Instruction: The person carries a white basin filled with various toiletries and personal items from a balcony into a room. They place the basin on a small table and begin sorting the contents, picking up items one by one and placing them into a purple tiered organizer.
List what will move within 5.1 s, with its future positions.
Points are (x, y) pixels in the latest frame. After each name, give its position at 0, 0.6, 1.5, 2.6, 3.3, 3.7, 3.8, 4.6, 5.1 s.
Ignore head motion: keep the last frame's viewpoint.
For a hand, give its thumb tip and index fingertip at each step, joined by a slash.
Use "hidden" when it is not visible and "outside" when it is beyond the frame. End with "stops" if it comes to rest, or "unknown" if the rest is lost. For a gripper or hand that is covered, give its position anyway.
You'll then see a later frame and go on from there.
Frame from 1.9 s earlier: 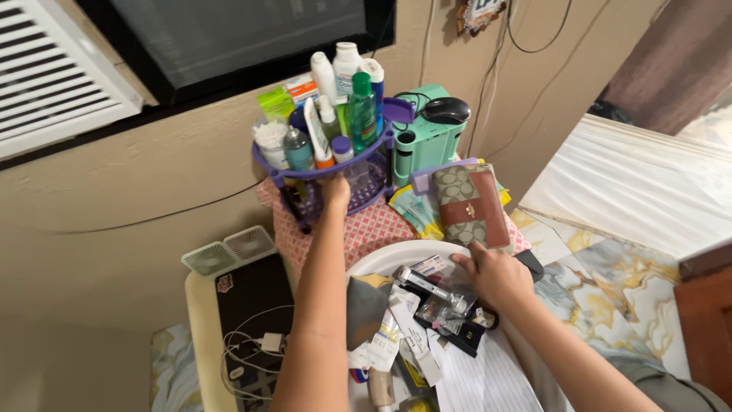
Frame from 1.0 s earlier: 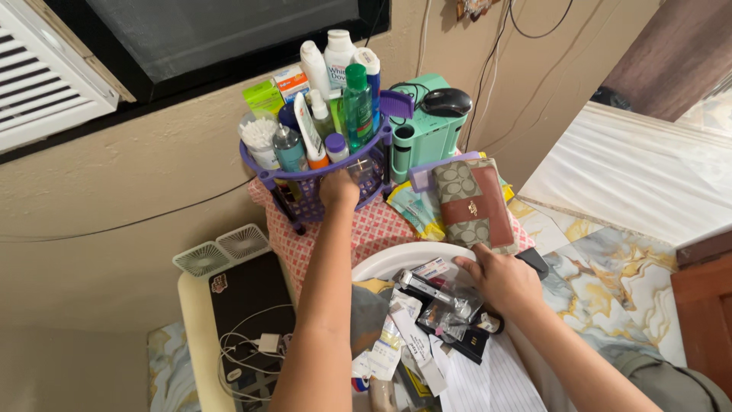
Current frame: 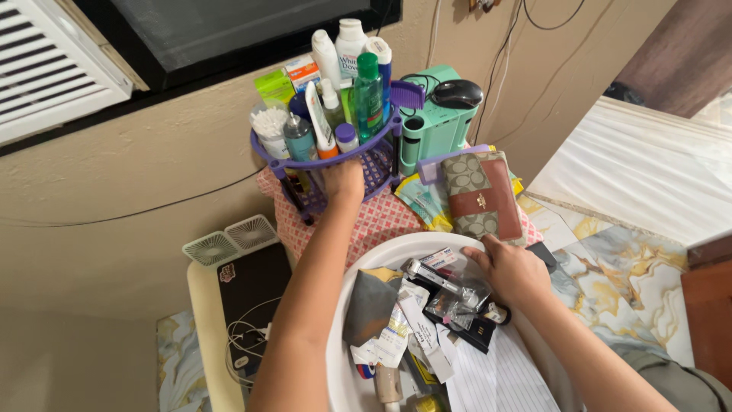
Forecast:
white plastic basin: (448, 343) (444, 350) (447, 362) (459, 364) (462, 358) (452, 349) (449, 351) (445, 351) (455, 357)
small clear plastic box: (360, 169) (347, 179) (342, 224) (344, 233) stops
black and silver cosmetic tube: (441, 283) (441, 283) (441, 283) (431, 256) (356, 189) (331, 191) (332, 192) (332, 197) (337, 191)
left hand: (353, 167)/(354, 166) (348, 192)/(340, 166) (351, 250)/(337, 205) (377, 269)/(377, 251) (377, 258)/(370, 260) (377, 256)/(373, 256) (377, 256)/(373, 255) (375, 256)/(373, 257) (384, 263)/(372, 262)
right hand: (466, 251)/(487, 254) (466, 253)/(486, 254) (465, 255)/(489, 257) (429, 259)/(428, 234) (371, 184)/(377, 183) (344, 196)/(345, 179) (345, 199)/(349, 182) (349, 207)/(343, 185) (421, 280)/(412, 268)

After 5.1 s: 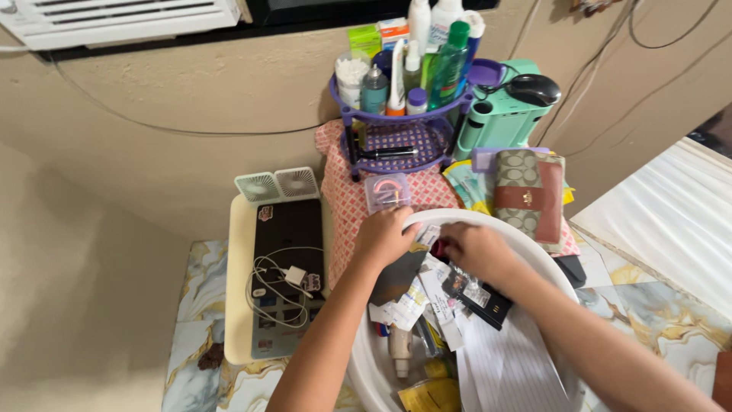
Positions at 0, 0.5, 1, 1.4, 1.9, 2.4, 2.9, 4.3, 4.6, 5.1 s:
white plastic basin: (463, 318) (463, 322) (455, 299) (446, 301) (467, 314) (464, 324) (464, 324) (452, 285) (461, 286) (463, 302)
small red bottle: (440, 247) (449, 205) (380, 154) (364, 159) stops
small white printed sachet: (429, 236) (429, 236) (429, 236) (429, 236) (429, 236) (429, 236) (429, 236) (429, 236) (429, 236) (431, 206)
left hand: (419, 223)/(408, 221) (415, 218)/(404, 220) (409, 217)/(401, 217) (409, 218)/(401, 220) (413, 216)/(403, 220) (451, 290)/(445, 269) (434, 278)/(436, 266) (424, 251)/(425, 250) (426, 242)/(424, 241) (419, 225)/(412, 209)
right hand: (448, 249)/(443, 237) (446, 220)/(456, 210) (379, 163)/(380, 148) (394, 161)/(378, 145) (499, 293)/(499, 285) (491, 292)/(503, 283) (525, 273)/(513, 258) (379, 136)/(378, 128) (413, 158)/(406, 148) (447, 196)/(445, 190)

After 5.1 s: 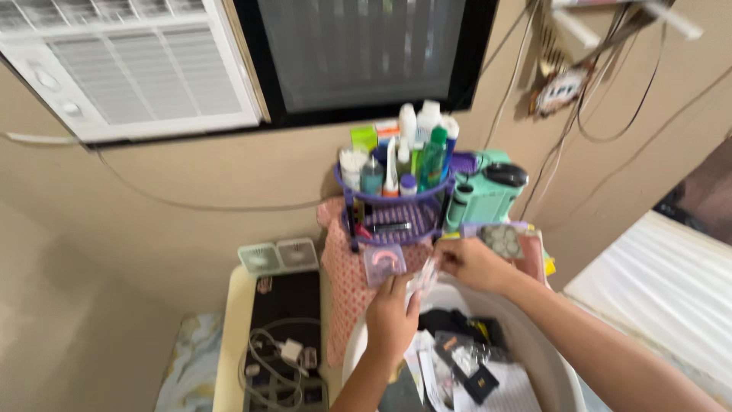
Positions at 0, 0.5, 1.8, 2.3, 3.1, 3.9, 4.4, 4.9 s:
white plastic basin: (460, 364) (453, 362) (404, 263) stops
small white printed sachet: (427, 275) (423, 176) stops
white lotion bottle with orange cap: hidden (410, 334) (416, 345) (424, 351) (461, 242) (463, 169) (477, 183) (443, 90)
lime green box: (364, 137) (364, 137) (364, 137) (364, 137) (364, 137) (370, 136) (358, 123) (346, 108)
white and orange box: (388, 130) (388, 130) (388, 130) (388, 130) (388, 130) (388, 130) (388, 129) (357, 85)
left hand: (416, 292)/(410, 277) (391, 312)/(382, 284) (403, 354)/(399, 344) (395, 351)/(392, 335) (405, 289)/(390, 255) (364, 140)/(364, 123) (390, 142)/(381, 120) (362, 91)/(347, 67)
right hand: (440, 265)/(438, 260) (427, 175)/(429, 164) (425, 339)/(416, 319) (417, 354)/(414, 320) (480, 231)/(499, 195) (490, 169)/(525, 115) (506, 182)/(537, 130) (469, 90)/(502, 43)

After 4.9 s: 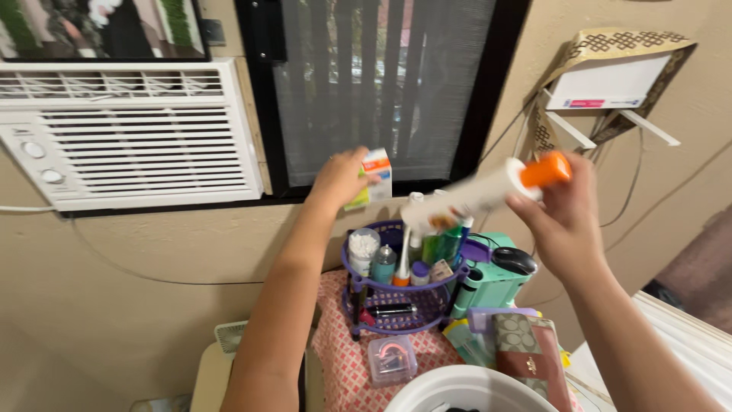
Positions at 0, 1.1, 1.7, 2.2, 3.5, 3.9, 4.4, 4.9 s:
white lotion bottle with orange cap: (480, 196) (398, 204) stops
lime green box: (357, 190) (328, 251) (358, 288) (376, 311) (400, 306) (390, 297) stops
white and orange box: (376, 174) (353, 230) (416, 331) (417, 292) hidden hidden hidden hidden
left hand: (380, 179)/(365, 155) (354, 242)/(336, 201) (408, 349)/(402, 312) (371, 329)/(368, 307) (399, 323)/(399, 302) (370, 341)/(371, 324) (400, 364)/(404, 354) outside
right hand: (510, 200)/(544, 160) (407, 198)/(407, 156) (421, 350)/(414, 315) (418, 297)/(423, 280) (410, 311)/(406, 296) (393, 299)/(397, 293) (397, 308)/(402, 305) outside

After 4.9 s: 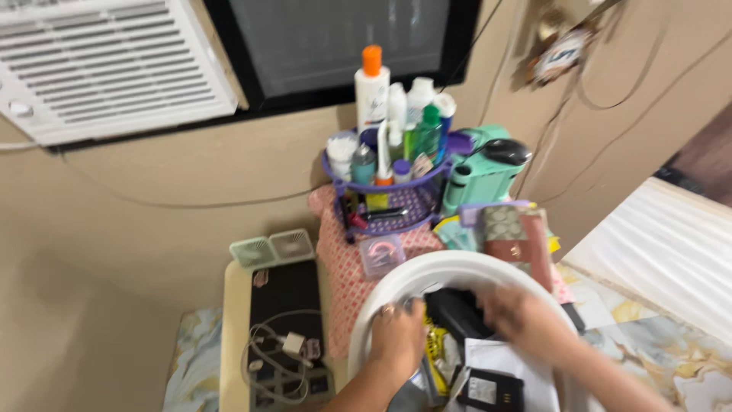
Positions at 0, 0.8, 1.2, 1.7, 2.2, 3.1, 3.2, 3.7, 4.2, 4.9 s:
white plastic basin: (467, 343) (467, 343) (467, 343) (467, 343) (467, 343) (463, 357) (464, 360) (477, 390) stops
folded lined paper: (503, 368) (573, 387) (609, 280) (494, 233) (467, 240) stops
white pouch with yellow label: (402, 348) (411, 350) (438, 343) (431, 341) (445, 346) (428, 203) stops
beige bottle with white cap: hidden hidden (410, 363) (410, 363) (410, 363) (410, 363) (410, 363) hidden hidden (424, 369)
left hand: (426, 330)/(418, 307) (425, 319)/(424, 303) (410, 297)/(410, 286) (421, 307)/(401, 305) (430, 307)/(407, 310) (365, 303)/(361, 304) (381, 310)/(376, 304) (416, 353)/(414, 318) (423, 396)/(416, 337) (429, 380)/(427, 341)
right hand: (492, 321)/(486, 305) (611, 352)/(619, 329) (700, 293)/(713, 286) (550, 252)/(573, 229) (479, 339)/(488, 344) (441, 215)/(443, 204) (434, 212)/(434, 207) (455, 315)/(450, 309) (472, 339)/(465, 332) (466, 357)/(461, 352)

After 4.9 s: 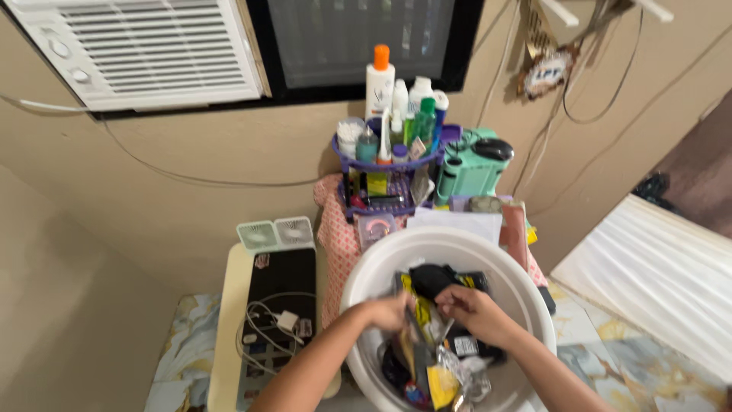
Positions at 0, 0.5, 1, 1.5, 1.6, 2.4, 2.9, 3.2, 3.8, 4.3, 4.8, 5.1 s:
beige bottle with white cap: (407, 332) (413, 263) (361, 140) (353, 104) (355, 105) stops
yellow packet: (443, 386) (443, 386) (443, 386) (443, 386) (443, 386) (443, 386) (422, 360) (430, 222) (333, 96) (340, 110) (341, 106) (341, 101)
left hand: (411, 340)/(412, 309) (395, 242)/(395, 243) (351, 175)/(345, 162) (347, 143)/(346, 122) (347, 145)/(347, 124) (405, 295)/(401, 285) (405, 328)/(404, 292) (383, 241)/(383, 227) (354, 149)/(332, 121) (338, 144)/(326, 123) (341, 147)/(333, 122) (337, 137)/(332, 112)
right hand: (443, 310)/(439, 307) (428, 303)/(427, 287) (374, 124)/(377, 118) (357, 93)/(356, 86) (361, 90)/(359, 89) (444, 299)/(429, 296) (431, 365)/(428, 349) (439, 225)/(437, 200) (339, 82)/(331, 77) (348, 97)/(334, 95) (354, 109)/(333, 82) (418, 104)/(405, 86)

